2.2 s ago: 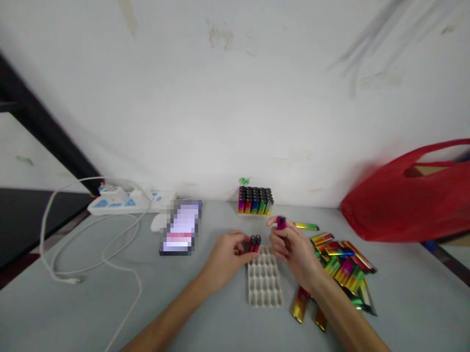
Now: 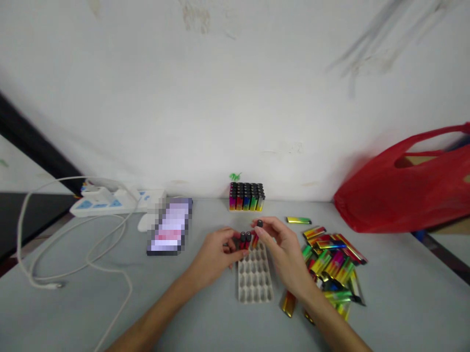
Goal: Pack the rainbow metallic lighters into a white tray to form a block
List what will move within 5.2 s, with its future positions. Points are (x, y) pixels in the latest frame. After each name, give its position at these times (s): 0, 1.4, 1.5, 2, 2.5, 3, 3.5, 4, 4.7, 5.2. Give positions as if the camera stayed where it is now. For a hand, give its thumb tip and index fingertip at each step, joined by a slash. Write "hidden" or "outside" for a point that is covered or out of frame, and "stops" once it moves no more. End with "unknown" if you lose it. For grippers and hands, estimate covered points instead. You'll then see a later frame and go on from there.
magenta and gold lighter: (335, 264) (335, 264) (335, 264) (335, 264) (335, 264) (345, 253) (342, 269) (344, 243) hidden hidden
green and gold lighter: (306, 253) (306, 253) (306, 253) (306, 253) (306, 253) (306, 253) (306, 253) (286, 236) (264, 228) (264, 228)
pile of rainbow lighters: (330, 269) (330, 269) (330, 269) (330, 269) (330, 269) (330, 269) (326, 275) (323, 271) (319, 272) (311, 268)
right hand: (256, 227)/(252, 225) (263, 230)/(256, 229) (264, 230)/(257, 229) (307, 228)/(302, 230) unknown

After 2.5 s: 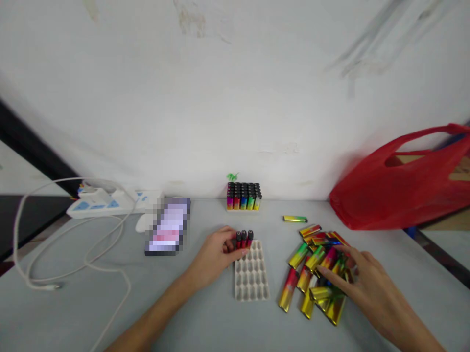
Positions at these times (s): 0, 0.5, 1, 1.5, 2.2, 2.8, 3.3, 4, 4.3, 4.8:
magenta and gold lighter: (328, 261) (338, 249) (336, 265) (337, 239) hidden hidden hidden (292, 296) (362, 248) (344, 215)
red and gold lighter: (288, 290) (288, 290) (288, 290) (288, 290) (288, 290) (288, 290) (288, 290) (271, 268) stops
green and gold lighter: (298, 256) (298, 256) (298, 256) (281, 235) (260, 227) stops
red and gold lighter: (345, 245) (345, 245) (345, 245) (345, 245) (345, 245) (345, 245) (345, 245) (345, 245) (340, 241) (326, 245)
pile of rainbow lighters: (320, 272) (320, 272) (319, 270) (316, 266) (313, 269) (305, 265) (295, 247) (295, 241) stops

